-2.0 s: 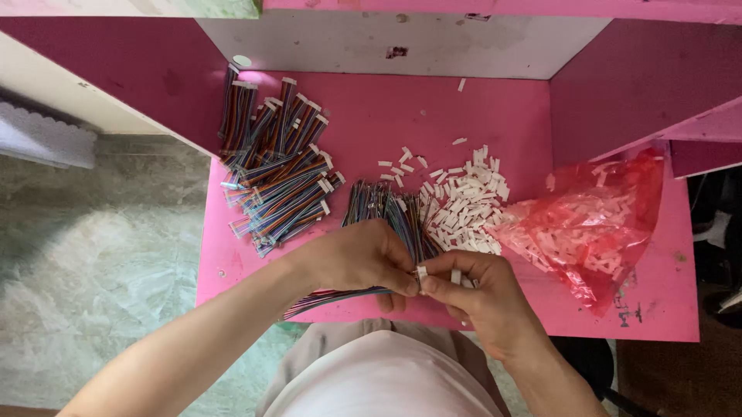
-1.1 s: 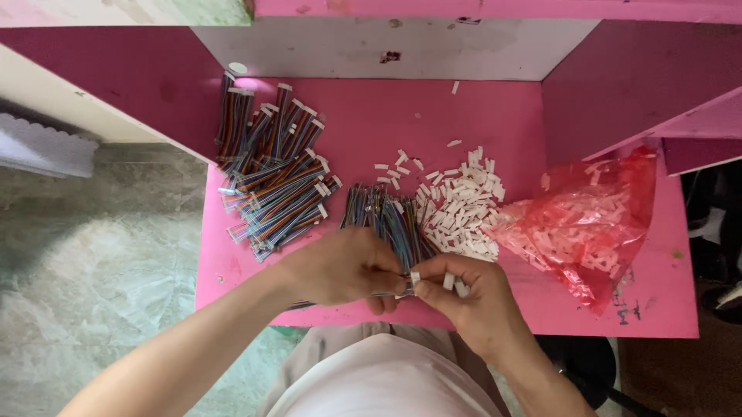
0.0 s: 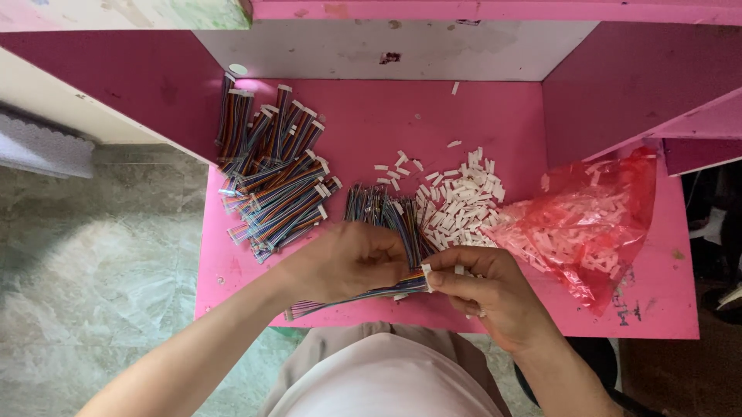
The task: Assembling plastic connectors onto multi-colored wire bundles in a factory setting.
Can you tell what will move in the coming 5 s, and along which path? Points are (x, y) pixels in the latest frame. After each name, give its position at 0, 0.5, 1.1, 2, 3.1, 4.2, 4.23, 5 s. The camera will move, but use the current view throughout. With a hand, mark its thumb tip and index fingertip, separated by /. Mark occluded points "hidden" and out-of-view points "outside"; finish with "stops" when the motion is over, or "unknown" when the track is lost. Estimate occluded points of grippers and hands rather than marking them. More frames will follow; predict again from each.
multi-colored ribbon wire: (362, 295) (409, 277) (401, 277) (392, 262) hidden hidden hidden hidden
white plastic connector: (427, 277) (424, 272) (418, 268) (435, 255) hidden hidden hidden hidden
handful of white plastic connectors: (464, 272) (460, 272) (451, 274) (473, 297) hidden hidden hidden hidden
left hand: (395, 275)/(395, 283) (404, 284)/(393, 300) (406, 280)/(399, 296) (410, 287)/(415, 287) (287, 185)/(283, 186) (405, 273)/(400, 276) (405, 273)/(401, 276) (423, 254)/(435, 252)
right hand: (437, 283)/(426, 272) (433, 279)/(427, 266) (426, 279)/(421, 265) (446, 262)/(433, 250) (417, 285)/(426, 295) (425, 272)/(436, 297) (426, 272)/(436, 297) (431, 273)/(428, 280)

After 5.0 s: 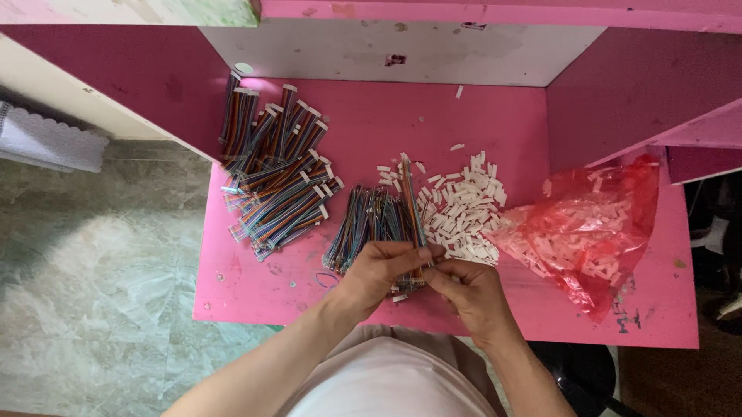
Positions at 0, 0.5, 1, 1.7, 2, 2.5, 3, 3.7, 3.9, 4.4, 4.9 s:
multi-colored ribbon wire: (413, 220) (403, 248) (402, 290) (400, 293) (396, 293) (393, 298) (390, 299) (370, 278) (368, 292) (379, 295) (358, 294)
handful of white plastic connectors: hidden hidden hidden hidden hidden hidden hidden (463, 283) (467, 287) (475, 298) (484, 309)
left hand: (424, 257)/(436, 256) (391, 193)/(407, 193) (441, 256)/(434, 272) (435, 264)/(436, 275) (429, 267)/(433, 276) (421, 267)/(429, 271) (417, 267)/(428, 271) (400, 251)/(411, 252) (401, 275)/(414, 276) (418, 281)/(432, 275) (411, 289)/(415, 299)
right hand: (431, 276)/(428, 283) (424, 314)/(414, 311) (453, 225)/(444, 245) (452, 241)/(443, 237) (446, 243)/(436, 241) (442, 253)/(432, 251) (449, 243)/(426, 245) (454, 259)/(424, 217) (449, 261)/(439, 230) (440, 266)/(419, 268) (453, 286)/(432, 267)

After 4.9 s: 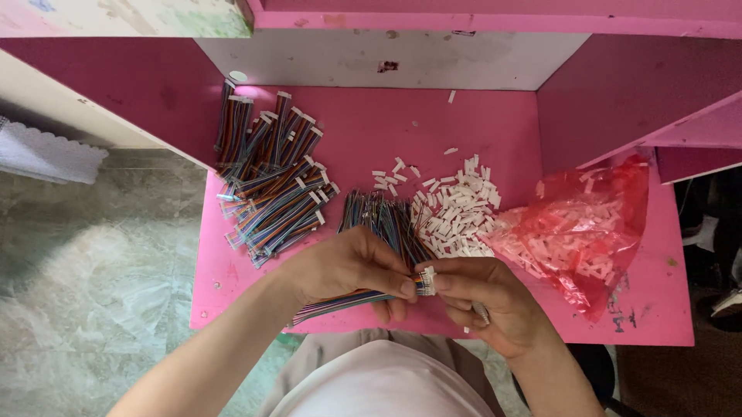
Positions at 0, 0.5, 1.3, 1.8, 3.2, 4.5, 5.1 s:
multi-colored ribbon wire: (354, 299) (353, 293) (349, 296) (356, 301) (390, 296) (381, 280) (387, 260)
white plastic connector: (430, 278) (429, 279) (426, 290) (419, 281) (415, 283) (428, 262) (428, 255)
handful of white plastic connectors: (479, 310) (480, 312) (467, 285) (458, 288) (453, 285) (466, 302) (460, 298)
left hand: (406, 293)/(410, 302) (405, 291)/(412, 298) (401, 295)/(405, 303) (406, 291)/(401, 306) (396, 291)/(388, 311) (404, 293)/(414, 274) (411, 288)/(417, 277)
right hand: (448, 289)/(427, 270) (444, 285)/(430, 273) (438, 299)/(428, 281) (426, 291)/(419, 278) (420, 296)/(414, 293) (440, 264)/(430, 255) (438, 259)/(433, 252)

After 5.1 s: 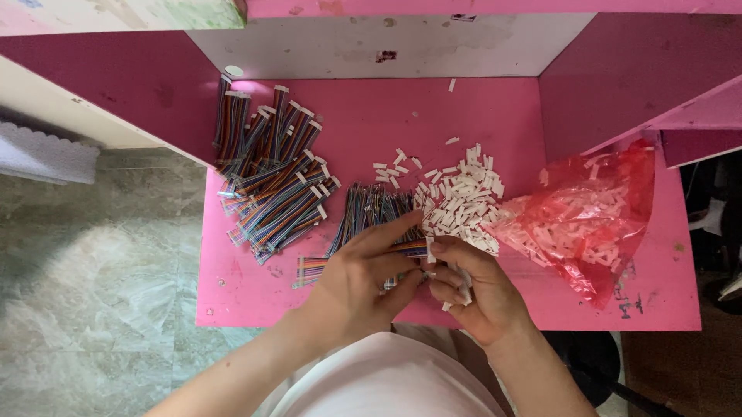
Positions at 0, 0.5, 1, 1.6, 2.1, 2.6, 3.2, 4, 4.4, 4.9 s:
multi-colored ribbon wire: (388, 255) (380, 262) (386, 263) (376, 272) (340, 204) hidden hidden hidden hidden hidden
white plastic connector: (430, 249) (428, 256) (421, 258) (416, 258) (368, 188) hidden hidden hidden hidden hidden
handful of white plastic connectors: (463, 292) (469, 300) (459, 268) (452, 268) hidden hidden hidden hidden hidden hidden
pile of ribbon wires without connectors: (374, 215) (374, 215) (374, 215) (374, 215) (374, 215) (374, 215) (374, 236) (400, 229) (395, 237) (387, 239)
left hand: (413, 282)/(419, 272) (403, 277)/(398, 281) (396, 276)/(389, 283) (397, 275)/(406, 277) (336, 214)/(337, 207) (362, 263)/(347, 269) (351, 257)/(327, 236) (419, 282)/(407, 241) (383, 250)/(376, 227) (343, 238)/(326, 237)
right hand: (440, 253)/(435, 246) (442, 264)/(430, 247) (431, 266)/(424, 253) (423, 265)/(416, 257) (432, 242)/(429, 247) (421, 266)/(419, 277) (421, 247)/(420, 247) (435, 263)/(439, 262) (435, 268)/(440, 267) (421, 257)/(421, 261)

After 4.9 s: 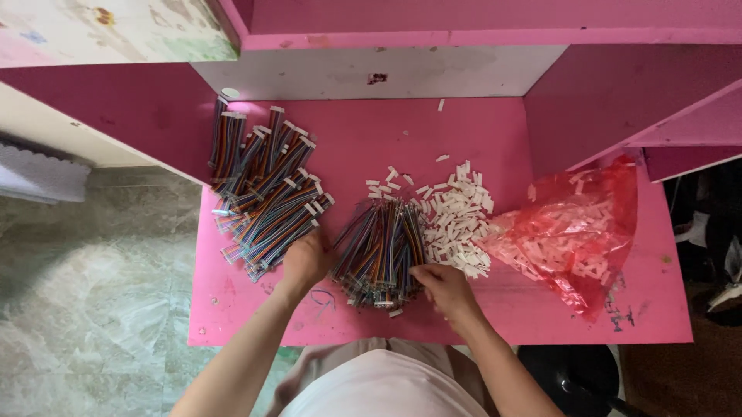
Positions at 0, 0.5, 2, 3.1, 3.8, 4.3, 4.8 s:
multi-colored ribbon wire: (348, 229) (372, 233) (353, 206) (377, 236) (388, 307) stops
pile of ribbon wires without connectors: (381, 253) (375, 234) stops
left hand: (339, 251)/(323, 251) (357, 243)/(356, 232) (359, 216)/(358, 221) (382, 245)/(398, 243) (413, 284)/(427, 279) (413, 286)/(423, 284) (413, 285)/(418, 287)
right hand: (415, 270)/(416, 274) (390, 253)/(379, 264) (451, 268)/(436, 268) (398, 299)/(395, 311) (437, 243)/(445, 274) (432, 242)/(436, 276) (435, 242)/(447, 287)

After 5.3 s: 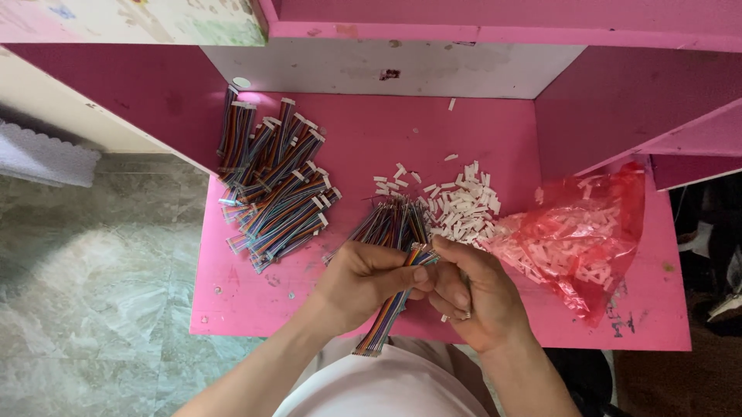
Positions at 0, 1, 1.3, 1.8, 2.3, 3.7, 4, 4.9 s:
multi-colored ribbon wire: (393, 303) (367, 304) (364, 297) (359, 309) (359, 315) (347, 307) stops
white plastic connector: hidden hidden hidden hidden (407, 277) (419, 290) (417, 287) (417, 280)
handful of white plastic connectors: (464, 310) (452, 295) (449, 291) (437, 296) (443, 312) (458, 312) (460, 312) (455, 287)
left hand: (421, 276)/(427, 285) (410, 265)/(420, 271) (399, 264)/(411, 265) (401, 287)/(411, 289) (405, 302)/(413, 306) (399, 303)/(403, 309) (398, 300)/(401, 306) (406, 292)/(399, 305)
right hand: (447, 244)/(454, 271) (426, 247)/(414, 238) (446, 234)/(420, 239) (427, 267)/(416, 248) (425, 289)/(409, 275) (434, 291)/(418, 281) (432, 291)/(419, 279) (426, 286)/(420, 276)

